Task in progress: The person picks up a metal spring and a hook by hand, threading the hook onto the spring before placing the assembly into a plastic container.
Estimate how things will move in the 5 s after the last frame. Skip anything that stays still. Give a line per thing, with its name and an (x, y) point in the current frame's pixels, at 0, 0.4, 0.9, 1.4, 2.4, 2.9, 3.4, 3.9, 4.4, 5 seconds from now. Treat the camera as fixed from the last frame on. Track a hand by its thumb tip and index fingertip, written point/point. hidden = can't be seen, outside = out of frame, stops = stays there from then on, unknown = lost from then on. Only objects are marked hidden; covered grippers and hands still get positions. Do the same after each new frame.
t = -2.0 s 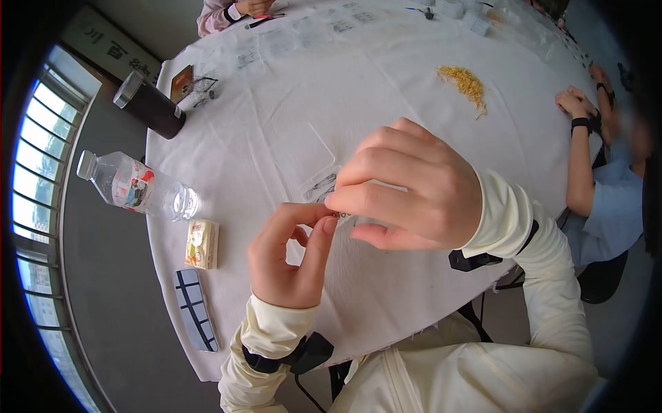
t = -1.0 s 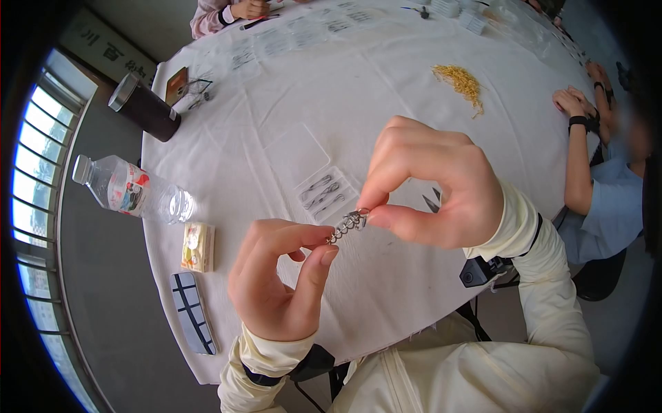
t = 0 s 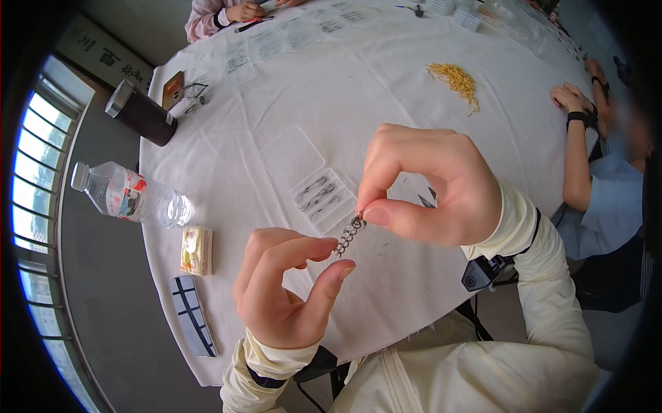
metal coil spring with attached hooks: (349, 235) (350, 232) (346, 239) (346, 233) (351, 245) (338, 229) (268, 198) (250, 193) (254, 191) (343, 263)
left hand: (349, 259)/(323, 246) (346, 259)/(322, 250) (339, 257)/(319, 249) (330, 254)/(325, 244) (335, 241)/(334, 238) (335, 240)/(330, 233) (265, 210)/(261, 208) (249, 199)/(247, 197) (257, 202)/(255, 199) (345, 274)/(326, 269)
right hand: (375, 216)/(373, 211) (371, 211)/(373, 206) (375, 223)/(373, 219) (369, 217)/(365, 212) (358, 227)/(356, 226) (346, 221)/(345, 219) (354, 174)/(356, 170) (359, 160)/(361, 158) (359, 162)/(361, 159) (361, 256)/(348, 246)

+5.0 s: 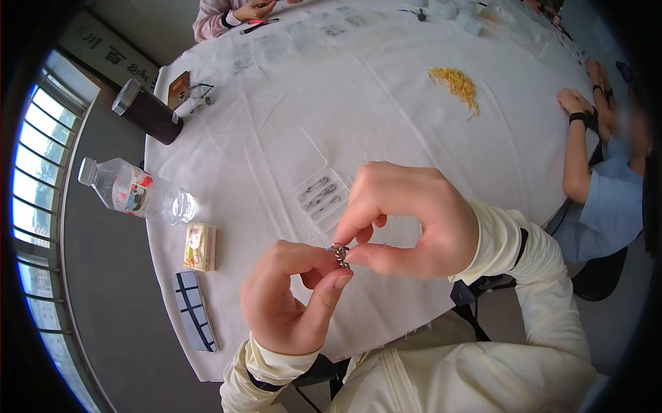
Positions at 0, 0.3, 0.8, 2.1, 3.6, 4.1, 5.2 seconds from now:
metal coil spring with attached hooks: (341, 256) (341, 264) (344, 268) (342, 278) (345, 249) (335, 244) (382, 152)
left hand: (343, 268)/(325, 263) (342, 267)/(308, 253) (339, 278)/(324, 271) (342, 282)/(323, 277) (329, 257)/(325, 241) (335, 257)/(321, 243) (294, 216)/(289, 208)
right hand: (359, 250)/(347, 240) (363, 256)/(354, 253) (367, 259)/(359, 257) (364, 270)/(356, 271) (355, 240)/(353, 231) (356, 239)/(348, 233) (394, 142)/(396, 136)

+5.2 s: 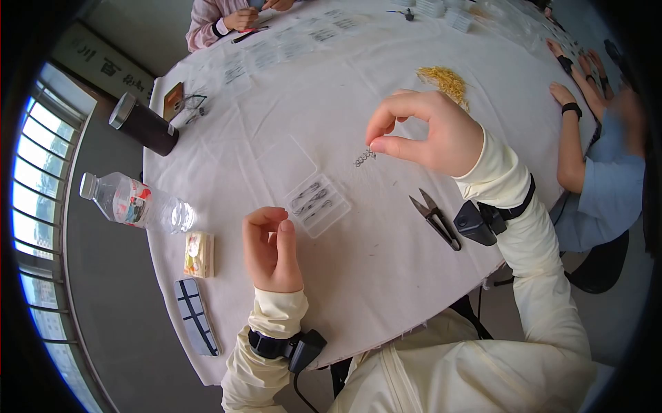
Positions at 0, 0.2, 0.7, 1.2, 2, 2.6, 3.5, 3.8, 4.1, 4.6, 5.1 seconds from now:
metal coil spring with attached hooks: (364, 157) (376, 164) (373, 173) (372, 166) (365, 165) (365, 165) (365, 165) (365, 165) (357, 164) (353, 162) (309, 120)
left hand: (285, 222)/(280, 215) (283, 221)/(280, 215) (286, 223)/(283, 215) (289, 223)/(284, 215) (298, 227)/(290, 209) (306, 232)/(288, 205) (306, 235)/(309, 222) (305, 234)/(306, 223) (300, 231)/(302, 218) (349, 167)/(338, 155) (308, 131)/(312, 130)
right hand: (377, 146)/(379, 140) (382, 152)/(383, 148) (374, 160)/(374, 158) (369, 150)/(371, 147) (374, 143)/(371, 140) (359, 173)/(353, 171) (364, 161)/(358, 158) (374, 151)/(363, 143) (372, 157)/(370, 150) (360, 151)/(353, 135) (374, 167)/(314, 128)

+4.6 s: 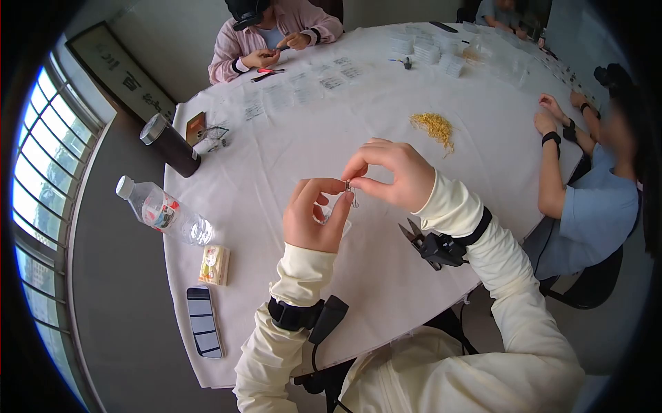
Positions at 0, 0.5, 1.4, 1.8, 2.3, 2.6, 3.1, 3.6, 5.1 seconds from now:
metal coil spring with attached hooks: (351, 192) (321, 160) (325, 164) (327, 165) (334, 169) (346, 174) (366, 160) (372, 167) (370, 167)
clear plastic hinged container: (333, 217) (333, 217) (333, 217) (333, 217) (333, 217) (333, 217) (333, 217) (333, 217) (317, 227)
left hand: (348, 197)/(340, 188) (319, 168)/(322, 168) (322, 169)/(323, 168) (322, 172)/(323, 169) (328, 172)/(328, 172) (340, 179)/(339, 176) (318, 200)/(324, 196) (382, 381)/(380, 370) (293, 315)/(280, 288)
right hand: (357, 184)/(352, 173) (365, 196)/(325, 166) (367, 199)/(338, 167) (367, 199)/(341, 170) (359, 181)/(348, 158) (359, 174)/(355, 167) (372, 151)/(372, 149) (376, 160)/(377, 156) (296, 206)/(300, 200)

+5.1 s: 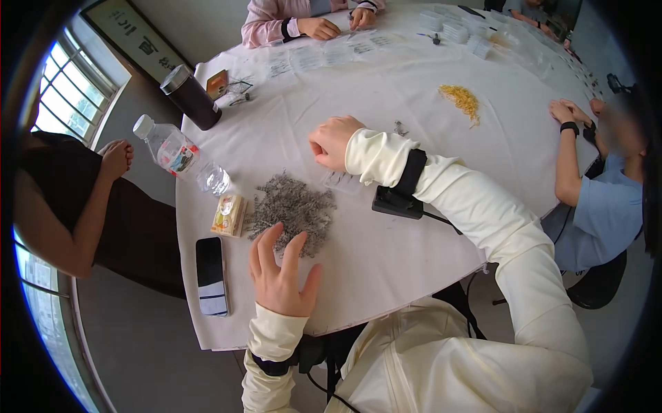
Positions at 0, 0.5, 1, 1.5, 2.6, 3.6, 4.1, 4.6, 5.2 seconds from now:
clear plastic hinged container: (342, 180) (352, 175) (358, 174) (383, 176) (387, 172) stops
bare metal coil spring: hidden hidden (324, 156) (324, 156) (370, 155) (353, 178) stops
left hand: (312, 269)/(302, 237) (378, 239)/(366, 194) (397, 236)/(382, 191) (387, 235)/(377, 200) (362, 175)/(361, 159) (353, 183)/(353, 178) (355, 184)/(357, 179) stops
right hand: (321, 158)/(326, 153) (325, 152)/(325, 150) (329, 149)/(325, 139) (379, 143)/(385, 138) (379, 164)/(374, 161) (386, 187)/(375, 181) (384, 192)/(378, 188) (386, 192)/(383, 187) (386, 190)/(388, 185)

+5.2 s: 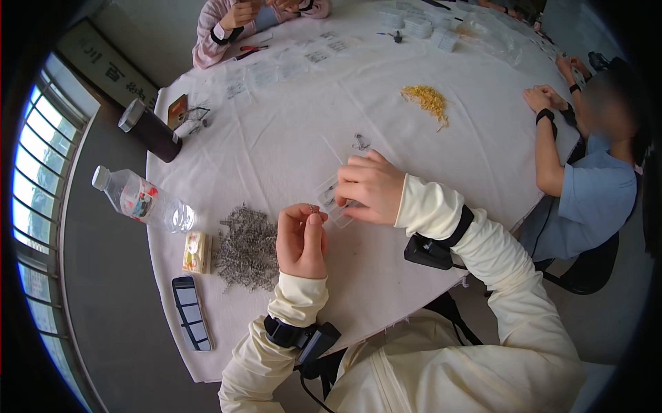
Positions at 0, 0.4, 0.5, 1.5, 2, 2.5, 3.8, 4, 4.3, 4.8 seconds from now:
metal coil spring with attached hooks: (360, 142) (360, 142) (360, 142) (369, 143) (370, 143) (349, 166) (348, 180) (347, 180) (341, 178) (346, 180)
bare metal coil spring: (313, 209) (318, 211) (319, 211) (327, 213) (328, 213) hidden hidden hidden hidden hidden
left hand: (314, 216)/(313, 211) (319, 217)/(319, 213) (320, 217)/(321, 214) (326, 219)/(325, 214) (328, 218)/(327, 214) (310, 199)/(316, 190) (327, 187)/(326, 179) (325, 186)/(324, 179) stops
right hand: (348, 213)/(349, 207) (346, 211)/(347, 207) (347, 210)/(345, 205) (374, 134)/(374, 133) (378, 137)/(378, 135) (359, 170)/(360, 153) (356, 172)/(365, 171) (357, 170)/(368, 172) (362, 173)/(354, 170) (364, 181)/(359, 176)

